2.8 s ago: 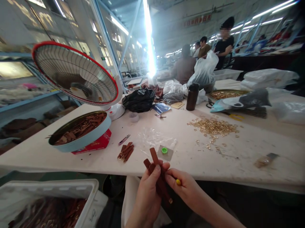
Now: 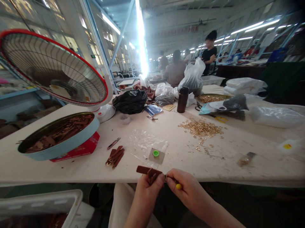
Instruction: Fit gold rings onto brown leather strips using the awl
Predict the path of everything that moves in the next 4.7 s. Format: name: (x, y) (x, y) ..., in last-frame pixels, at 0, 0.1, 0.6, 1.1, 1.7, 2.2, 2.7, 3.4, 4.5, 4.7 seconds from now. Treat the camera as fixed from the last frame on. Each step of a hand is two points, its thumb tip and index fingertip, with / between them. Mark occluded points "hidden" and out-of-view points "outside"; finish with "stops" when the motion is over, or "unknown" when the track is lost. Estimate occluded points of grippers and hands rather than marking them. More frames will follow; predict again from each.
yellow-handled awl: (178, 186) (181, 183) (182, 193) (185, 192) (186, 182) (177, 169) (164, 144) (175, 148) (178, 181) (177, 181)
bunch of brown leather strips: (152, 176) (153, 177) (152, 178) (162, 195) (161, 187) (153, 175) (135, 161) (143, 164) (151, 179) (154, 180)
brown leather strip: (149, 171) (149, 172) (151, 172) (168, 177) (174, 170) (166, 165) (145, 153) (155, 153) (168, 167) (168, 168)
small gold ring: (165, 178) (166, 178) (166, 183) hidden hidden hidden (143, 162) (154, 164) hidden hidden
left hand: (164, 175)/(162, 179) (164, 175)/(163, 181) (165, 177)/(161, 184) (171, 192)/(175, 197) (171, 184)/(172, 189) (164, 176)/(161, 181) (144, 158)/(142, 162) (154, 161)/(153, 166) (165, 182)/(160, 184) (165, 180)/(162, 183)
right hand: (167, 179)/(169, 189) (167, 179)/(170, 191) (169, 186)/(171, 191) (169, 191)/(178, 197) (171, 176)/(171, 183) (169, 159)/(171, 171) (160, 137)/(160, 146) (180, 134)/(174, 144) (163, 179)/(165, 182) (163, 182)/(165, 183)

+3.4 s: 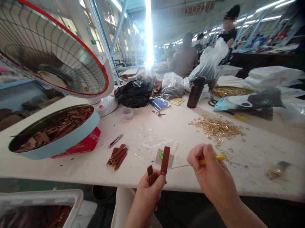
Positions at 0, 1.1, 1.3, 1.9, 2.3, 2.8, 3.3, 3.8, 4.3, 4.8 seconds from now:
yellow-handled awl: (199, 163) (204, 214) (201, 210) (179, 181) (172, 187) (199, 225) (237, 169) (217, 152) (225, 190) (216, 222)
bunch of brown leather strips: (152, 175) (165, 206) (169, 207) (107, 160) (106, 166) (145, 188) (163, 190) (158, 176) (164, 178) (159, 197)
brown leather strip: (165, 160) (185, 184) (185, 185) (116, 154) (114, 152) stops
brown leather strip: hidden hidden hidden hidden hidden (159, 196) (164, 198) (159, 181) (166, 185) (161, 208)
small gold ring: (163, 174) hidden hidden hidden hidden (113, 160) stops
small gold ring: hidden hidden hidden hidden hidden hidden hidden hidden (203, 186) (189, 209)
left hand: (165, 174)/(163, 178) (186, 213)/(178, 214) (185, 210)/(179, 212) (116, 160)/(113, 163) (110, 156)/(114, 157) (155, 185)/(158, 180) (187, 201)/(178, 194) (175, 181)/(169, 180) (182, 184)/(179, 187) (182, 206)/(177, 207)
right hand: (207, 143)/(197, 157) (183, 209)/(184, 210) (182, 210)/(183, 211) (168, 169)/(164, 173) (156, 180)/(159, 190) (177, 214)/outside (228, 163)/(223, 166) (211, 151)/(214, 152) (203, 188)/(207, 191) (188, 215)/(195, 218)

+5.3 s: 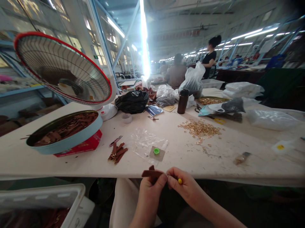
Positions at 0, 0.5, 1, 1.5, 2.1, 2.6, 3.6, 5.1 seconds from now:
yellow-handled awl: (180, 181) (178, 178) (180, 184) (181, 179) (182, 177) (181, 162) (167, 141) (177, 148)
bunch of brown leather strips: (152, 171) (153, 176) (157, 173) (163, 183) (162, 182) (156, 171) (141, 159) (146, 158)
brown leather strip: (153, 174) (155, 168) (161, 164) (166, 171) (174, 164) (164, 159) (147, 149) (154, 148)
small gold ring: (166, 176) (164, 173) hidden hidden hidden hidden hidden (152, 158)
left hand: (165, 174)/(166, 178) (164, 174)/(163, 172) (169, 174)/(168, 175) (171, 180)/(171, 182) (169, 178)/(169, 184) (164, 170)/(163, 172) (147, 156)/(147, 160) (153, 157)/(153, 160)
right hand: (167, 177)/(169, 184) (165, 173)/(169, 184) (169, 176)/(170, 182) (170, 175)/(172, 180) (170, 171)/(169, 177) (174, 153)/(175, 166) (165, 135)/(164, 143) (179, 138)/(174, 145)

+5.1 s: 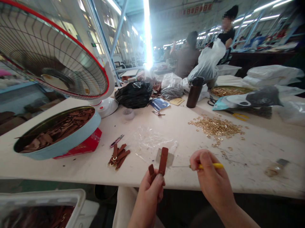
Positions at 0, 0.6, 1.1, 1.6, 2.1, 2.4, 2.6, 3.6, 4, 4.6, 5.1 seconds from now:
yellow-handled awl: (199, 167) (194, 192) (199, 199) (196, 202) (177, 191) (173, 185) (171, 180) outside (233, 154) (224, 155) (216, 215)
bunch of brown leather strips: (152, 173) (165, 190) (168, 197) (163, 194) (130, 176) (95, 168) (103, 170) (173, 190) (171, 183) (168, 177) (167, 184)
brown leather strip: (163, 161) (180, 175) (183, 176) (179, 177) (142, 162) (103, 161) stops
brown leather strip: hidden hidden hidden hidden hidden hidden hidden (163, 191) (164, 188) (165, 186) (168, 195)
small gold ring: (161, 174) hidden hidden hidden hidden hidden (103, 169) stops
left hand: (163, 174)/(162, 176) (181, 193)/(177, 191) (181, 194)/(179, 201) (177, 196)/(175, 198) (135, 176)/(135, 179) (99, 164)/(99, 168) unknown
right hand: (203, 152)/(193, 161) (180, 176)/(187, 188) (180, 198)/(178, 199) (176, 202)/(173, 200) (164, 181)/(163, 180) (161, 175)/(160, 178) (156, 174)/(158, 182) (193, 208)/(192, 217) (229, 151)/(226, 153) (219, 153)/(219, 154) (200, 193)/(196, 197)

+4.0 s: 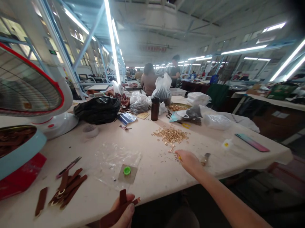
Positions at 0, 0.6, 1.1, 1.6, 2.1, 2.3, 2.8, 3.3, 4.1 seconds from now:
yellow-handled awl: (179, 158) (175, 160) (156, 217) (161, 219) (153, 222) (150, 217) (147, 213) outside (155, 217)
bunch of brown leather strips: (123, 202) (124, 196) (116, 203) (113, 218) (118, 207) (120, 207) (124, 208) (122, 221) (128, 227)
brown leather strip: (116, 210) (119, 208) (115, 216) outside (113, 221) (116, 220) (121, 221) (120, 216) (142, 201)
small gold ring: hidden hidden (139, 199) (139, 212) (137, 211) (136, 206) (134, 205) hidden hidden
right hand: (177, 156)/(176, 158) (172, 159)/(172, 161) (146, 201)/(141, 207) (142, 212)/(143, 220) (139, 213)/(141, 221) (138, 208)/(138, 217) (135, 206)/(140, 216) outside (138, 214)/(139, 221)

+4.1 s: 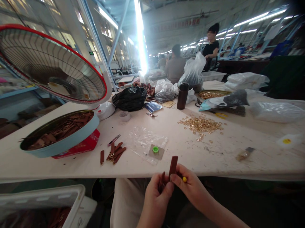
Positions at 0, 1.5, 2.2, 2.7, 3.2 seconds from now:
yellow-handled awl: (184, 180) hidden (163, 142) (177, 145) (180, 156)
bunch of brown leather strips: (162, 181) (140, 159) (140, 162) (144, 163) (148, 169)
brown leather strip: (173, 167) (145, 151) (146, 153) (151, 152) (157, 156)
small gold ring: hidden (145, 159) (146, 161) (151, 161) (157, 167)
left hand: (173, 181)/(171, 184) (147, 157)/(147, 158) (148, 159)/(148, 162) (152, 161)/(152, 165) (159, 167)/(158, 171)

